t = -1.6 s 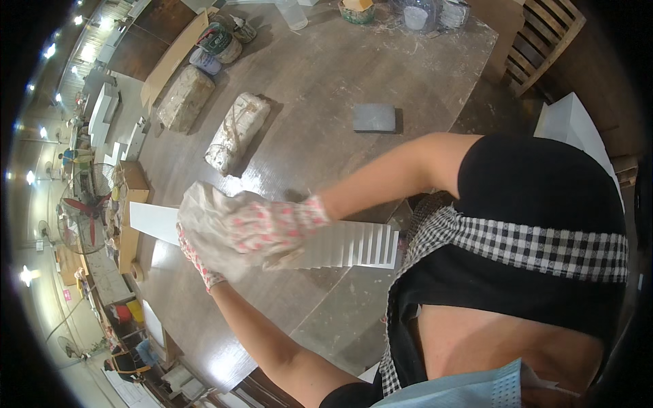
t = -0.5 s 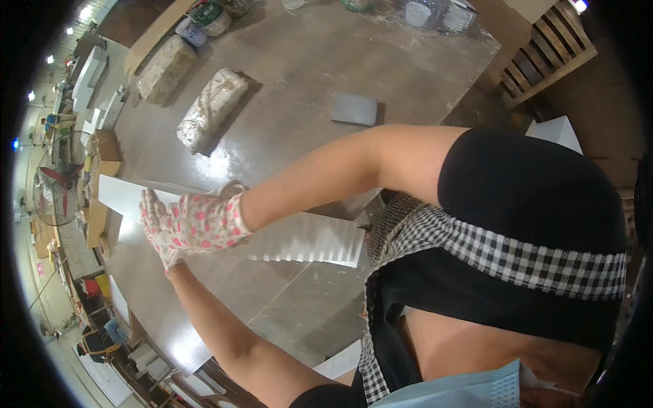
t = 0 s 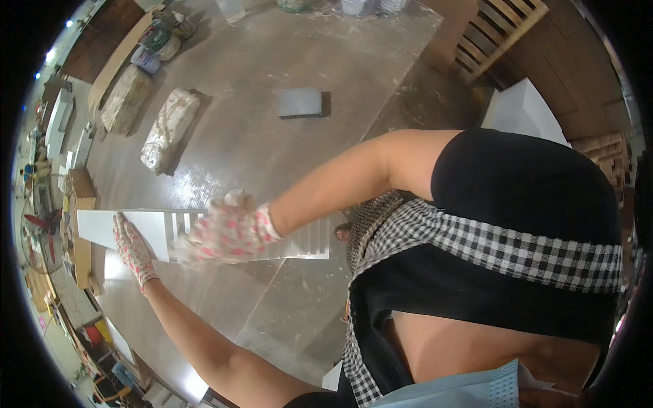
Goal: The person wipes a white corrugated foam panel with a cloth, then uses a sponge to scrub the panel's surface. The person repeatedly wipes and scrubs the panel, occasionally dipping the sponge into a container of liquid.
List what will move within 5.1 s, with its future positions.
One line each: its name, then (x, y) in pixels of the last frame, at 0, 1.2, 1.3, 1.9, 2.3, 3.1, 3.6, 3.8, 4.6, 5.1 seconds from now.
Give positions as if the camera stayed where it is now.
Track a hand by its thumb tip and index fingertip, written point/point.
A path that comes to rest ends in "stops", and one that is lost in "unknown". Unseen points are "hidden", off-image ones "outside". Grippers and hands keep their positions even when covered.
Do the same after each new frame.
off-white cloth: (219, 219) (311, 203) (308, 203) (310, 194) (316, 229) (246, 189) (298, 212) (339, 208) (259, 133) (305, 52)
left hand: (127, 223)/(119, 213) (158, 283)/(154, 275) (213, 292)/(216, 289) (309, 261)/(321, 253) (124, 195)/(132, 173) (157, 178)/(159, 174) (158, 159)/(157, 156) (156, 161)/(157, 157) (147, 178)/(154, 174) (106, 186)/(110, 175)
right hand: (230, 259)/(210, 251) (302, 196)/(290, 183) (307, 198)/(293, 191) (317, 203)/(308, 194) (279, 242)/(269, 217) (234, 219)/(233, 195) (291, 233)/(291, 213) (327, 230)/(339, 210) (282, 113)/(286, 116) (348, 57)/(366, 33)

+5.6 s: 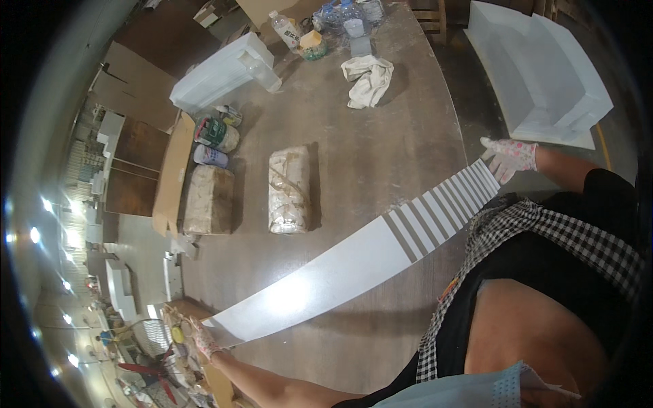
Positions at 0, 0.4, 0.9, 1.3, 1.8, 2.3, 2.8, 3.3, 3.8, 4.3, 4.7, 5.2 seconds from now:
stack of white panels: (357, 260) (349, 266) (388, 244) (408, 229) (407, 227) (413, 205) (408, 194) (364, 188) (363, 189) (353, 184) (353, 188) (357, 195)
left hand: (199, 315)/(194, 317) (214, 314)/(221, 309) (244, 299)/(256, 290) (267, 302)/(276, 291) (325, 327)/(324, 318) (388, 335)/(377, 332) (390, 342)/(374, 340) (363, 338)/(332, 340) (356, 321)/(324, 326) (320, 322)/(302, 316) (310, 331)/(303, 323) (327, 322)/(320, 322)
right hand: (483, 137)/(483, 159) (475, 147)/(480, 166) (475, 134)/(475, 165) (472, 131)/(469, 158) (423, 115)/(418, 128) (378, 100)/(369, 108) (369, 98)/(356, 102) (330, 95)/(319, 102) (324, 95)/(316, 104) (322, 94)/(313, 98) (318, 95)/(305, 93) (328, 92)/(320, 100)

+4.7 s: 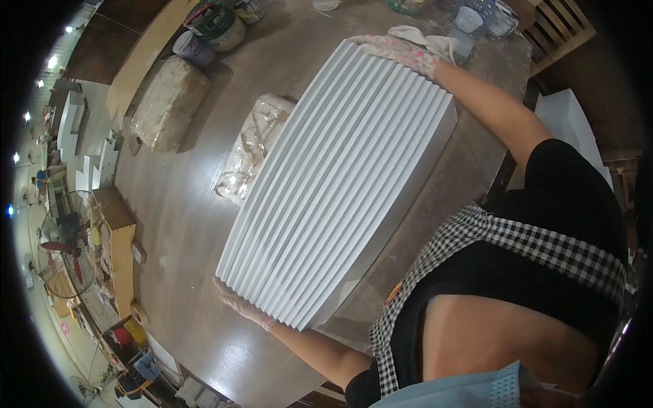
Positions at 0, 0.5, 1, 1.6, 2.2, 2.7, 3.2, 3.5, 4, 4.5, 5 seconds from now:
large tape-wrapped beige block: (169, 104) (169, 104) (169, 104) (169, 104) (169, 104) (169, 104) (169, 104) (164, 107) (170, 106) (189, 118) (204, 121)
left hand: (221, 298)/(217, 278) (239, 293)/(232, 282) (228, 289)/(228, 280) (229, 301)/(224, 278) (261, 311)/(231, 298) (250, 311)/(224, 293) (256, 299)/(232, 281) (241, 300)/(229, 281) (145, 163)/(143, 161) (168, 172)/(173, 167) (176, 205)/(185, 200)
right hand: (367, 51)/(353, 36) (381, 54)/(365, 53) (380, 63)/(365, 56) (378, 60)/(367, 51) (382, 59)/(369, 55) (376, 47)/(363, 45) (197, 110)/(185, 101) (169, 128)/(163, 113) (176, 86)/(192, 73) (208, 99)/(220, 88) (241, 90)/(245, 77)

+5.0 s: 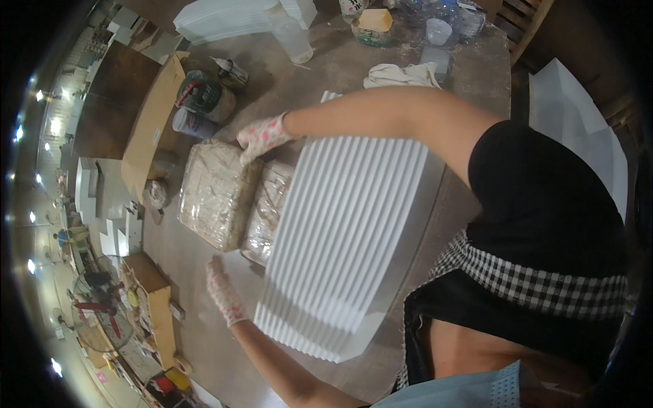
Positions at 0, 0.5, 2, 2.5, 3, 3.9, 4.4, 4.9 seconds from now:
off-white cloth: (403, 76) (403, 76) (403, 76) (434, 47) (413, 188) (354, 191) (328, 297) (380, 247)
left hand: (208, 269)/(215, 262) (267, 349)/(268, 334) (316, 359)/(303, 364) (374, 335)/(319, 315) (394, 292)/(365, 279) (352, 331)/(324, 344) (346, 327)/(320, 343) (366, 329)/(323, 337)
right hand: (245, 161)/(246, 145) (367, 92)/(351, 74) (439, 77)/(431, 61) (441, 42)/(427, 35) (388, 181)/(359, 162) (320, 178)/(314, 155) (323, 310)/(294, 301) (364, 229)/(343, 213)

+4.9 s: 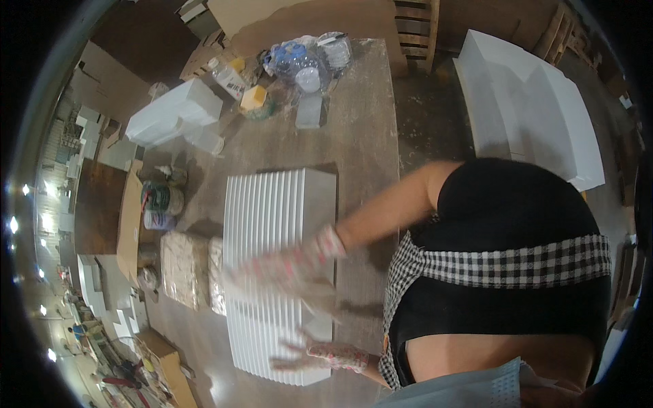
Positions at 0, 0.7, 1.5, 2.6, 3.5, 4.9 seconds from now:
off-white cloth: (281, 284) (350, 296) (350, 289) (351, 317) stops
yellow sponge: (254, 98) (227, 138) (232, 198) (231, 337) (229, 309) (252, 152)
left hand: (303, 351)/(278, 364) (347, 291)/(336, 285) (351, 287)/(334, 281) (354, 316)/(333, 316) (353, 319)/(334, 317) (351, 323)/(332, 322)
right hand: (271, 273)/(242, 265) (236, 145)/(224, 123) (239, 212)/(225, 191) (234, 334)/(236, 329) (239, 314)/(225, 303) (255, 168)/(248, 142)

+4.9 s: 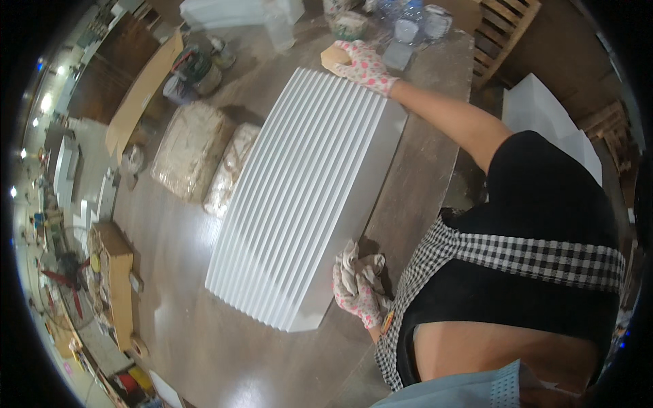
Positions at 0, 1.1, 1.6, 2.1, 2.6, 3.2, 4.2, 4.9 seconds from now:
off-white cloth: (362, 270) (359, 265) (380, 282) (381, 280) (372, 273) (357, 264) (358, 267) (356, 237)
yellow sponge: (335, 57) (338, 68) (230, 324) (243, 322) (263, 283) (323, 133) (370, 67) (289, 302)
left hand: (358, 273)/(337, 266) (355, 267)/(333, 263) (363, 261)/(346, 258) (366, 260)/(344, 253) (354, 267)/(331, 262) (349, 267)/(332, 262) (357, 267)/(334, 259) (372, 260)/(352, 256)
right hand: (332, 72)/(335, 47) (339, 84)/(338, 55) (246, 315)/(227, 306) (253, 310)/(232, 299) (269, 271)/(253, 257) (329, 147)/(316, 117) (369, 84)/(367, 55) (301, 298)/(277, 290)

